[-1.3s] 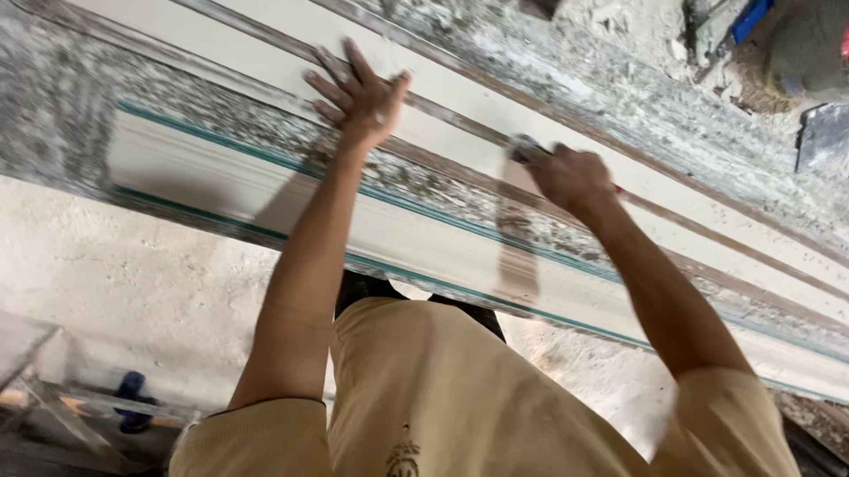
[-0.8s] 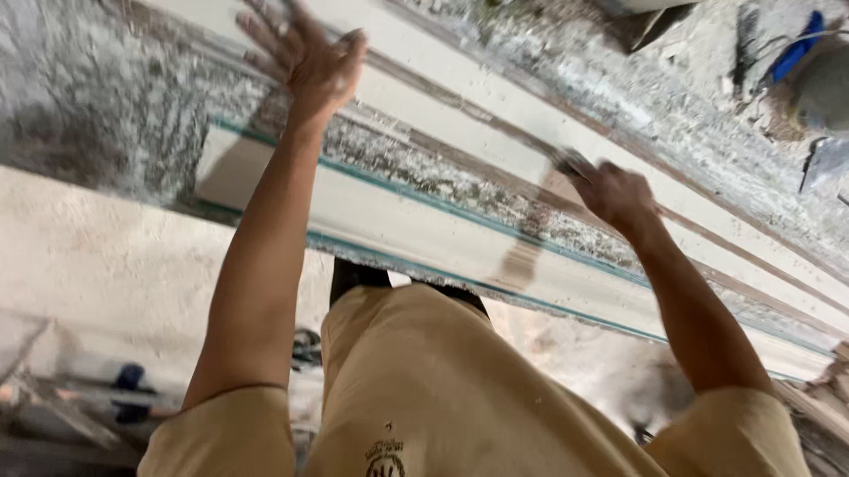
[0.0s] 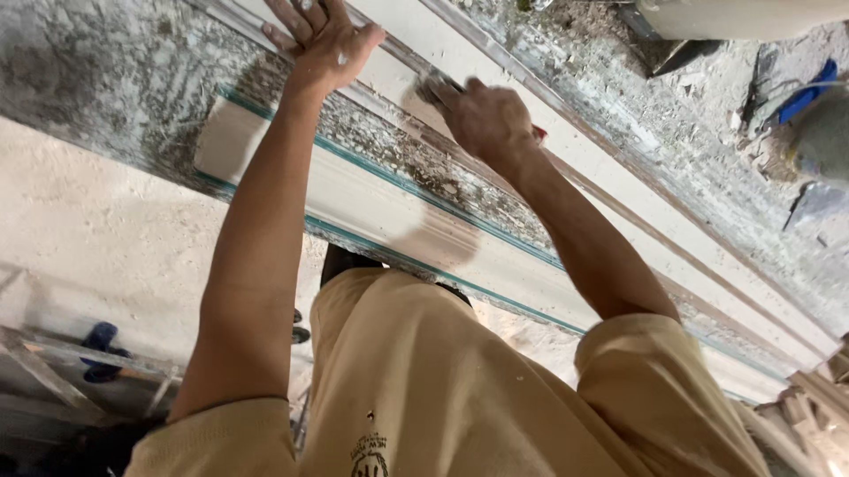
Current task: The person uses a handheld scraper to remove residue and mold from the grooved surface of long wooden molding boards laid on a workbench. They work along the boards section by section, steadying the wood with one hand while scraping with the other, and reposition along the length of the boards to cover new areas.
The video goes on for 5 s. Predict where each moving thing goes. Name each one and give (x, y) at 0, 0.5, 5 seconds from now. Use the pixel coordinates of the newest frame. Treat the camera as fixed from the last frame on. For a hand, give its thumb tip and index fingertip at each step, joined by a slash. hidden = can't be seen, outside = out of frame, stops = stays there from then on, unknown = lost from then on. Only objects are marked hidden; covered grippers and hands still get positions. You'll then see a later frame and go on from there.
handheld scraper with red-tipped handle: (440, 90) (477, 99) outside
left hand: (380, 43)/outside (389, 53)/outside outside
right hand: (457, 114)/(446, 96) (499, 132)/(509, 122) outside

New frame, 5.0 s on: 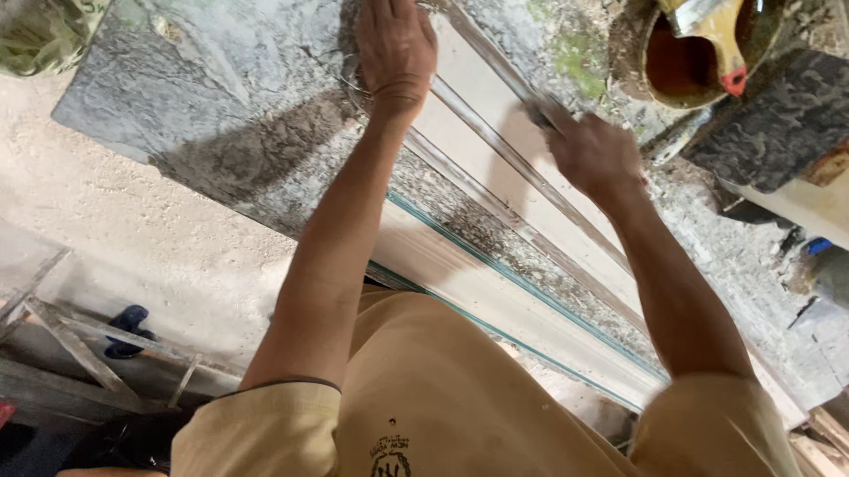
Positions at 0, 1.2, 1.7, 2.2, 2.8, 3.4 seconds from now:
handheld scraper with red-tipped handle: (550, 114) (598, 182) (622, 203) (526, 60) outside (471, 263)
left hand: outside (416, 18)/outside (401, 14)/outside (409, 0)/outside (431, 6)/outside (395, 47)/(393, 10)
right hand: (544, 123)/(536, 102) (605, 192)/(588, 171) (631, 232)/(628, 209) (536, 91)/(516, 61) (488, 8)/outside (466, 279)/(469, 267)

